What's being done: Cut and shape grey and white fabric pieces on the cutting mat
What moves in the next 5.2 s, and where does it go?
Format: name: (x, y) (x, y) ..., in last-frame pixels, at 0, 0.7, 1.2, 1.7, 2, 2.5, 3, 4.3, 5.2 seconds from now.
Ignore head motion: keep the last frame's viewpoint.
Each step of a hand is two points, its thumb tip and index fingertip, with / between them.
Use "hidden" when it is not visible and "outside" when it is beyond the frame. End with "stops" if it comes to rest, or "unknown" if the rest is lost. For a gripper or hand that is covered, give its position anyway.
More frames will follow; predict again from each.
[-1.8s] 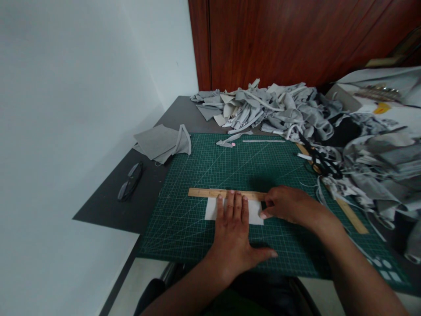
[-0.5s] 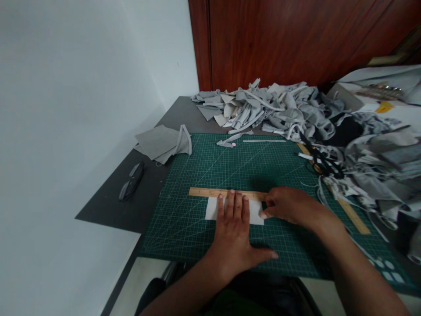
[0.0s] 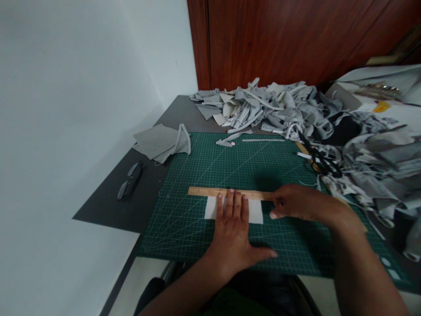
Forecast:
white fabric piece: (234, 210) (233, 209) (233, 209) (230, 209) (215, 208) (232, 208) stops
wooden ruler: (241, 194) (243, 194) (243, 194) (231, 192) (241, 194) (216, 192) (221, 192) (226, 194) (239, 194)
light blue tailor's chalk: hidden hidden hidden (240, 199) (223, 219) (220, 189) (221, 185) (216, 185) (240, 186)
left hand: (280, 261)/(247, 198) (280, 259)/(247, 197) (279, 258)/(246, 197) (279, 256)/(247, 199) (273, 250)/(256, 203) (276, 252)/(245, 197) stops
right hand: (271, 212)/(279, 212) (293, 185)/(294, 191) (283, 184)/(281, 184) (239, 201)/(231, 199) (225, 220)/(219, 218) (222, 189)/(216, 192) (222, 185)/(217, 187) (219, 184)/(212, 188) (240, 185)/(238, 188)

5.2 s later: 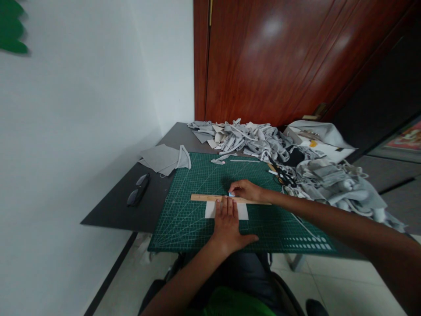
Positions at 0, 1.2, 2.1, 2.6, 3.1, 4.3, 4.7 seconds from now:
white fabric piece: (227, 210) (227, 210) (225, 210) (222, 208) (222, 201) (229, 197) (228, 197)
wooden ruler: (231, 199) (231, 199) (231, 200) (230, 199) (238, 183) (249, 184) (249, 184)
light blue tailor's chalk: (232, 194) (241, 194) (248, 177) stops
black scissors: (280, 175) (280, 175) (280, 175) (280, 175) (280, 175) (279, 169) (273, 165)
left hand: (260, 238)/(234, 201) (260, 238)/(234, 200) (257, 231)/(243, 214) (252, 225)/(242, 217) (246, 220)/(238, 212) (232, 197)/(233, 189) (234, 196)/(234, 191)
right hand: (232, 193)/(229, 195) (240, 194)/(240, 195) (248, 176)/(247, 177) (237, 201)/(236, 197) (239, 184)/(238, 186) (278, 177)/(283, 172) unknown

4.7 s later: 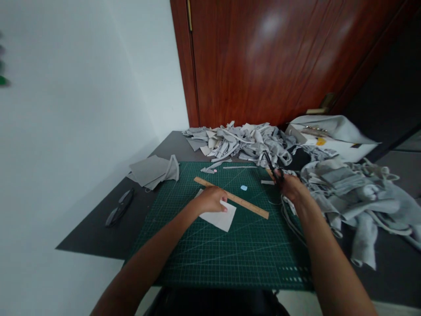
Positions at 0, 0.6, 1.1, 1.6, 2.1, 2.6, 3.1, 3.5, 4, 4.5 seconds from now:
white fabric piece: (218, 213) (218, 195) (237, 184) (243, 182) (222, 181) (203, 169) (199, 170) stops
black scissors: (269, 173) (247, 169) (259, 166) (266, 164) (247, 169) (223, 191) stops
left hand: (224, 212)/(225, 206) (224, 183)/(219, 188) (236, 193)/(231, 204) (240, 197)/(242, 211) (225, 177)/(225, 173) (197, 167)/(211, 162) (198, 167)/(212, 167) (199, 166)/(210, 167) stops

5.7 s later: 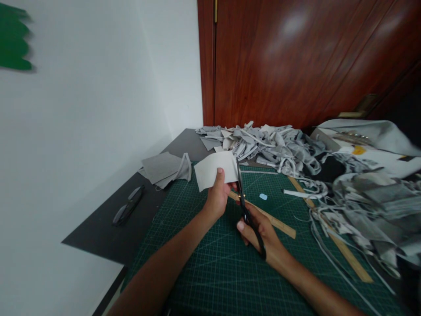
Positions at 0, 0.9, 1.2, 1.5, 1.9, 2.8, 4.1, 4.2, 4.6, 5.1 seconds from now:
white fabric piece: (217, 169) (216, 169) (216, 169) (216, 169) (216, 169) (216, 169) (228, 174) (228, 174) (228, 177) (229, 179)
black scissors: (242, 199) (241, 200) (241, 199) (241, 199) (240, 199) (240, 199) (248, 195) stops
left hand: (221, 166)/(232, 173) (220, 166)/(230, 172) (219, 166)/(230, 172) (219, 165)/(230, 171) (218, 164)/(229, 171) (219, 164)/(229, 169) (228, 171)/(239, 174) (229, 171)/(237, 176) unknown
right hand: (235, 221)/(232, 205) (235, 220)/(229, 205) (234, 221)/(228, 205) (234, 221)/(228, 205) (232, 223)/(228, 206) (230, 223)/(229, 205) (239, 217)/(239, 202) (239, 217)/(239, 202) (239, 214)/(239, 203) (242, 211)/(239, 202)

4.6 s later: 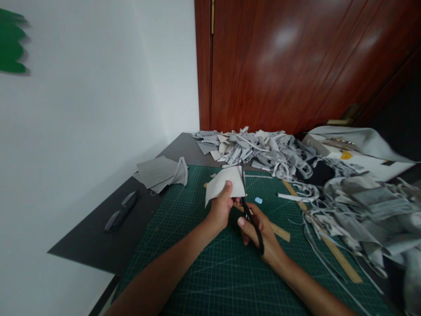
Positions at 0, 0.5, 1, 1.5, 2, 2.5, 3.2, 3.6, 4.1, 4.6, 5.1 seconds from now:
white fabric piece: (225, 181) (225, 184) (225, 184) (225, 184) (225, 184) (224, 184) (223, 184) (222, 184) (238, 192) (235, 191) (239, 201)
black scissors: (245, 198) (245, 198) (246, 198) (245, 198) (245, 198) (245, 198) (245, 198) (250, 193) (270, 183) (267, 187) (264, 186)
right hand: (235, 218)/(235, 207) (239, 215)/(236, 206) (238, 216)/(236, 208) (237, 216)/(235, 209) (238, 216)/(234, 207) (239, 216)/(234, 208) (237, 215)/(232, 207) (248, 207)/(242, 204) (252, 201)/(261, 188) (250, 202)/(257, 192) (246, 203)/(255, 191)

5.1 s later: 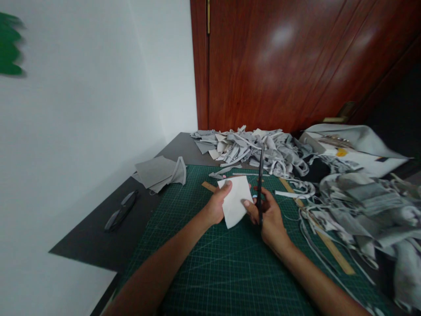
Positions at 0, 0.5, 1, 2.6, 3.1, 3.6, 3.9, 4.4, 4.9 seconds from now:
white fabric piece: (236, 199) (249, 210) (223, 177) (210, 176) stops
black scissors: (260, 184) (266, 179) (264, 179) (226, 213) stops
left hand: (235, 182)/(244, 183) (236, 183)/(242, 201) (214, 164)/(217, 169) (197, 162)/(199, 171) (197, 161)/(198, 171) unknown
right hand: (243, 201)/(252, 190) (255, 196)/(258, 183) (252, 203)/(260, 181) (232, 248)/(220, 217) (231, 248)/(219, 216) (231, 247)/(220, 216) (230, 246)/(219, 217) stops

